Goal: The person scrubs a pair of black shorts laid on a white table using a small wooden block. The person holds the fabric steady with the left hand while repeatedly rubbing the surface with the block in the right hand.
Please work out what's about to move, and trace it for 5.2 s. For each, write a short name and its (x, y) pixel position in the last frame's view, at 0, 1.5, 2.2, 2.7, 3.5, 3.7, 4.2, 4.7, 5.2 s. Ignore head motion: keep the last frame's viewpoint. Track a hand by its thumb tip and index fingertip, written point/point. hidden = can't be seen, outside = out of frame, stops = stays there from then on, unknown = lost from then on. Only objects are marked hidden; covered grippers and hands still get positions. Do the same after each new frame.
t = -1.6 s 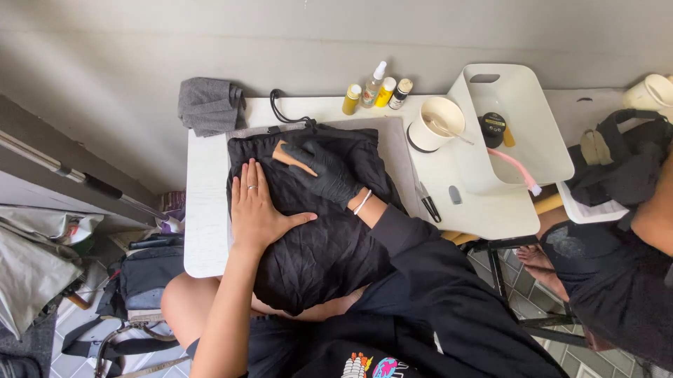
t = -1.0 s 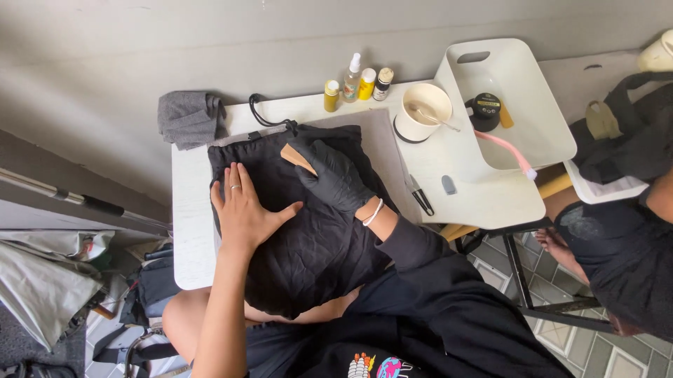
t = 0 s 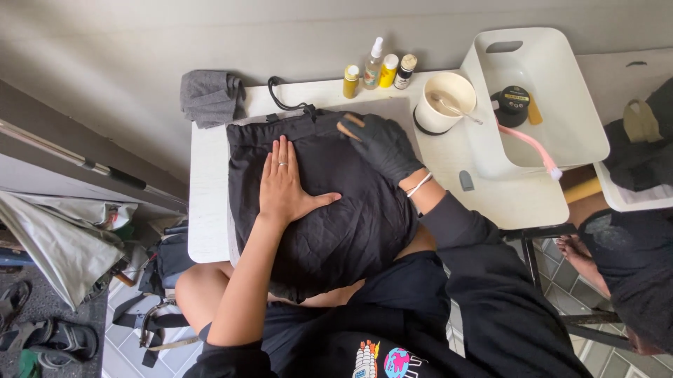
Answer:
small wooden brush block: (353, 127) (315, 167) (312, 139) (294, 154) (276, 174) (281, 148) (296, 146) (298, 179) (310, 131)
left hand: (339, 199)/(290, 142) (325, 208)/(275, 163) (320, 210)/(265, 165) (311, 218)/(258, 165) (310, 214)/(234, 165) (310, 215)/(237, 165) (310, 214)/(246, 162) (327, 215)/(264, 152) (330, 214)/(272, 156)
right hand: (347, 140)/(342, 119) (308, 183)/(298, 161) (310, 150)/(304, 131) (296, 163)/(279, 147) (285, 181)/(266, 161) (284, 156)/(270, 137) (296, 160)/(291, 136) (308, 191)/(286, 175) (301, 142)/(305, 110)

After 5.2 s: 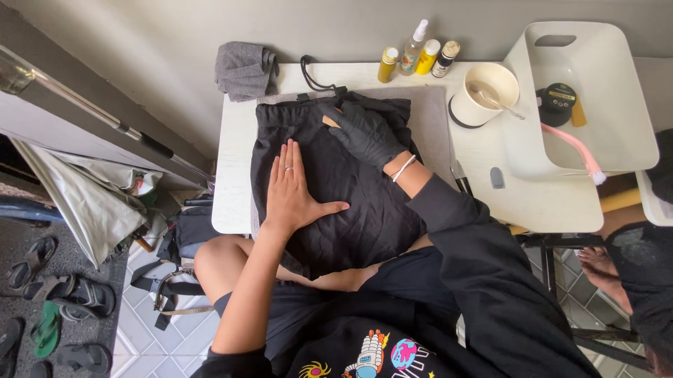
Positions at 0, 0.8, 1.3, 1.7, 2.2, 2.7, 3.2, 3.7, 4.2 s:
small wooden brush block: (335, 119) (349, 122) (355, 153) (356, 114) (370, 117) (373, 136) (359, 117) (368, 140) (366, 144)
left hand: (348, 207)/(295, 141) (379, 195)/(317, 147) (380, 199)/(318, 148) (380, 199)/(315, 149) (381, 200)/(317, 149) (378, 201)/(315, 149) (380, 202)/(316, 148) (379, 202)/(314, 147) (325, 189)/(293, 154)
right hand: (325, 130)/(332, 97) (331, 132)/(349, 90) (353, 159)/(346, 143) (352, 124)/(354, 96) (364, 141)/(361, 103) (370, 147)/(358, 133) (358, 120)/(360, 118) (360, 149)/(368, 121) (359, 152)/(361, 129)

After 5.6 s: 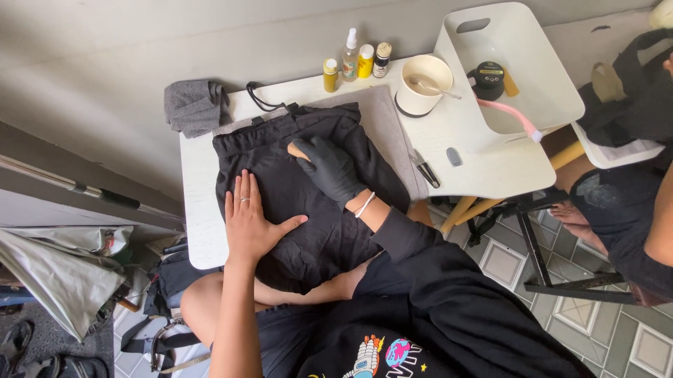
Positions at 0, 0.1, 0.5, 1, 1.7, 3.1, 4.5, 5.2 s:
small wooden brush block: (301, 152) (299, 149) (286, 191) (277, 196) (280, 159) (349, 152) (330, 141) (312, 166)
left hand: (307, 221)/(253, 176) (305, 218)/(253, 176) (306, 226)/(260, 182) (305, 226)/(228, 177) (304, 226)/(230, 176) (344, 215)/(294, 166) (347, 219)/(286, 166) (346, 220)/(284, 169)
right hand: (297, 165)/(303, 137) (294, 159)/(295, 135) (288, 192)/(284, 171) (271, 208)/(267, 180) (287, 167)/(271, 149) (349, 164)/(350, 130) (326, 154)/(330, 127) (319, 179)/(305, 150)

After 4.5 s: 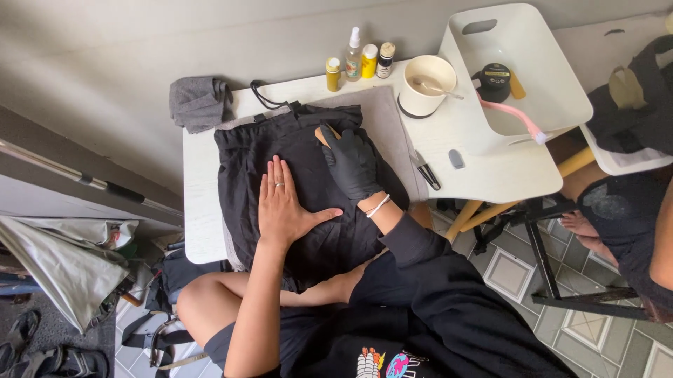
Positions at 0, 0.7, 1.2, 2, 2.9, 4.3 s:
small wooden brush block: (328, 136) (308, 160) (308, 173) (309, 158) (316, 156) (307, 159)
right hand: (324, 150)/(328, 122) (315, 173)/(302, 144) (317, 185)/(296, 164) (314, 169)/(302, 144) (318, 166)/(309, 143) (312, 170)/(306, 148)

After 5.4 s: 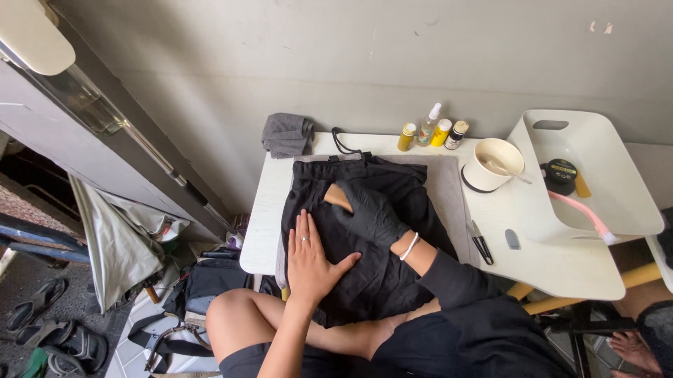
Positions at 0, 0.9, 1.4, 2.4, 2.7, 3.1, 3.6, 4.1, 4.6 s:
small wooden brush block: (339, 197) (327, 206) (330, 198) (331, 187) (338, 180) (353, 221) (411, 188) (406, 202) (377, 223)
left hand: (362, 255)/(311, 215) (362, 257)/(301, 213) (362, 257)/(306, 213) (363, 257)/(307, 214) (363, 257)/(307, 213) (373, 261)/(329, 197) (380, 267)/(342, 207) stops
right hand: (334, 211)/(342, 183) (327, 219)/(325, 194) (328, 213)/(319, 188) (327, 199)/(320, 178) (329, 190)/(329, 166) (352, 227)/(350, 204) (406, 190)/(410, 178) (400, 203)/(407, 181) (368, 235)/(366, 213)

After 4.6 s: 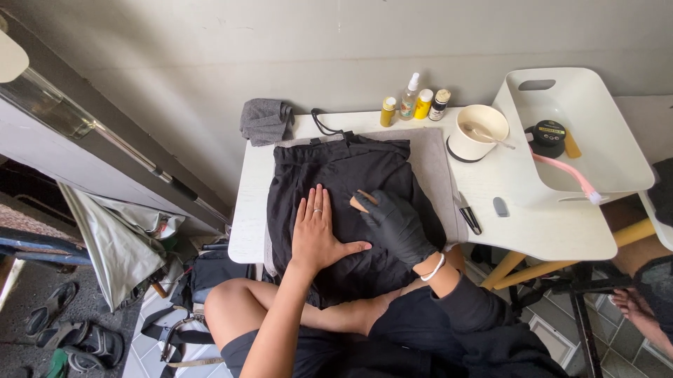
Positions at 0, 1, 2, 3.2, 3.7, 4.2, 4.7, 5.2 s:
small wooden brush block: (365, 204) (383, 185) (358, 191) (355, 196) (379, 172) (349, 197) (367, 184) (366, 188)
right hand: (357, 217)/(353, 195) (385, 198)/(385, 174) (353, 207)/(354, 180) (358, 212)/(354, 188) (375, 185)/(376, 162) (347, 208)/(342, 186) (363, 197)/(368, 171) (367, 197)/(367, 174)

